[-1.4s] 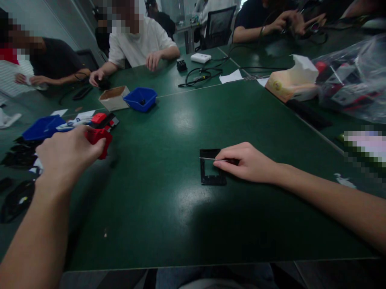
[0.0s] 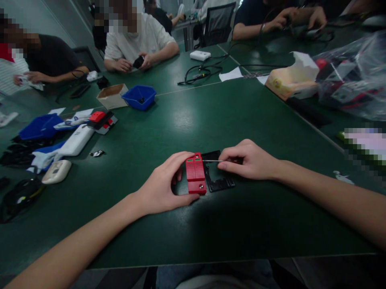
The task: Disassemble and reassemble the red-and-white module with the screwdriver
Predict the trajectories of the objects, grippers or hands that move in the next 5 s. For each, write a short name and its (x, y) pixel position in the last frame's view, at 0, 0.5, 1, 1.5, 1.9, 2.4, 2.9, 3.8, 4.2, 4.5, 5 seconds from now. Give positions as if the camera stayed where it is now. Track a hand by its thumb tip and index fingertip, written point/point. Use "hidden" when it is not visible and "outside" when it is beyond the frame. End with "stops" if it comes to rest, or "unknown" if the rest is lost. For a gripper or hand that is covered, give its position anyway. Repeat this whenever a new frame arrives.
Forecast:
screwdriver: (227, 161) (228, 158) (227, 158) (230, 145) (229, 147) (225, 152) (225, 152) (225, 154) (224, 155) (224, 155) (225, 158)
small black clamp with screws: (97, 153) (97, 153) (104, 151) (173, 174) stops
left hand: (198, 196)/(198, 157) (173, 162)/(169, 145) (111, 141)/(102, 147) (179, 161)/(181, 162) (171, 167)/(173, 164) (176, 168)/(176, 166) (179, 173)/(179, 164) (180, 168)/(178, 163) stops
right hand: (217, 167)/(221, 171) (218, 165)/(224, 170) (219, 165)/(224, 171) (220, 147)/(223, 153) (221, 146)/(228, 154) (218, 151)/(221, 154) (216, 156)/(218, 154) (220, 155)/(220, 157) (222, 155)/(220, 156) (221, 155)/(220, 156) (219, 153)/(220, 155)

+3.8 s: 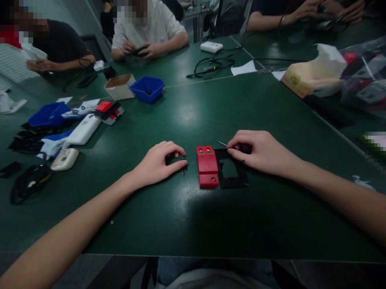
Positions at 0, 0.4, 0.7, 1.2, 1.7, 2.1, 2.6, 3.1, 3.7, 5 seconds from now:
black plastic frame: (232, 168) (230, 167) (230, 167) (231, 166) (234, 150) (234, 138) (222, 151) (213, 169) (210, 168) (208, 166)
left hand: (187, 162)/(185, 158) (186, 162)/(185, 157) (187, 164)/(185, 157) (187, 163)/(186, 157) (183, 162)/(184, 155) (185, 163)/(184, 156) (184, 160)/(184, 155) (185, 163)/(187, 146) (207, 205)/(204, 142) (202, 192)/(202, 143)
right hand: (229, 152)/(228, 153) (231, 152)/(228, 153) (231, 152)/(228, 153) (229, 149)/(229, 151) (233, 133)/(234, 133) (242, 129)/(240, 125) (234, 163)/(225, 150) (233, 186)/(215, 176) (221, 191)/(208, 173) (219, 186)/(212, 158)

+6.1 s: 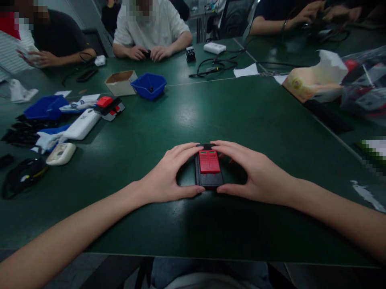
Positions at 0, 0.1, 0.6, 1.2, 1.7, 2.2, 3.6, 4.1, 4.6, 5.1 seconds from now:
red module: (209, 164) (210, 164) (210, 166) (211, 168) (208, 171) (202, 171) (212, 184) (207, 178) (208, 187) (206, 179)
black plastic frame: (209, 167) (209, 167) (210, 168) (209, 167) (207, 168) (202, 165) (202, 173) (198, 165) (202, 173) (197, 165)
left hand: (203, 192)/(205, 149) (203, 193)/(205, 149) (204, 198)/(206, 152) (202, 193)/(208, 153) (203, 193)/(207, 162) (200, 189)/(204, 171) (205, 217)/(209, 164) (206, 199)/(207, 161) (203, 207)/(213, 168) (210, 204)/(209, 162)
right hand: (216, 187)/(211, 150) (216, 187)/(210, 150) (217, 191)/(210, 152) (219, 189)/(212, 154) (218, 192)/(207, 161) (215, 190)/(212, 150) (212, 196)/(200, 166) (208, 198)/(202, 172) (210, 202)/(202, 168) (210, 196)/(203, 166)

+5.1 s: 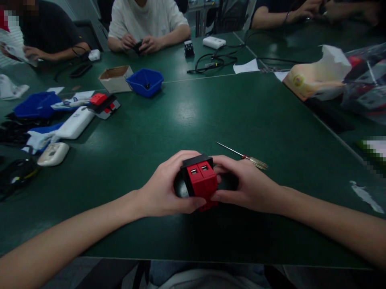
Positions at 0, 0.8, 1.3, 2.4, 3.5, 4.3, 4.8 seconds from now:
red module: (203, 181) (230, 257) (190, 178) (190, 160) stops
black plastic frame: (194, 166) (229, 242) (188, 160) (180, 151) stops
small black clamp with screws: hidden (178, 162) hidden (192, 179) (192, 179) (193, 174) (194, 175)
left hand: (206, 207)/(206, 164) (224, 264)/(240, 232) (206, 205)/(201, 169) (205, 190)/(191, 144) (204, 191)/(195, 140) (201, 184)/(192, 139) (202, 186)/(194, 141)
right hand: (207, 198)/(200, 168) (179, 179)/(173, 155) (195, 163)/(197, 163) (205, 179)/(195, 182) (200, 180)/(195, 182) (202, 176)/(203, 174) (204, 177)/(202, 176)

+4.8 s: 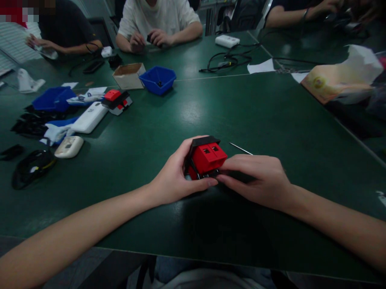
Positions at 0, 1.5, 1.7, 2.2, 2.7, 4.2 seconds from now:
red module: (207, 159) (205, 158) (205, 157) (202, 155) (202, 158) (194, 151)
black plastic frame: (195, 149) (194, 149) (194, 148) (190, 148) (190, 149) (182, 146)
small black clamp with screws: (209, 174) (207, 172) (206, 172) (203, 166) (202, 167) (193, 149)
left hand: (219, 185)/(210, 139) (215, 178)/(208, 139) (214, 177)/(207, 141) (213, 169)/(205, 142) (216, 171)/(204, 148) (204, 149)/(196, 138)
right hand: (220, 176)/(218, 175) (219, 170)/(217, 175) (219, 171)/(216, 175) (218, 172)/(211, 166) (217, 173)/(211, 172) (243, 164)/(243, 144)

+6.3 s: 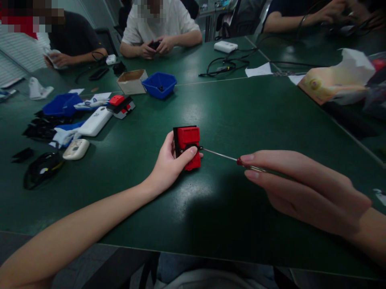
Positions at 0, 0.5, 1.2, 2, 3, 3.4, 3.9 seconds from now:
screwdriver: (240, 161) (242, 163) (243, 168) (242, 168) (230, 177) (228, 179) (227, 183)
left hand: (199, 148)/(189, 137) (200, 149)/(190, 138) (201, 150)/(191, 138) (202, 151)/(191, 138) (203, 152)/(192, 140) (205, 153)/(192, 140) (206, 155)/(193, 139)
right hand: (264, 186)/(240, 182) (252, 176)/(238, 168) (252, 180)/(235, 176) (252, 180)/(237, 179) (243, 187)/(231, 189) (236, 196)/(227, 189) (237, 196)/(224, 194)

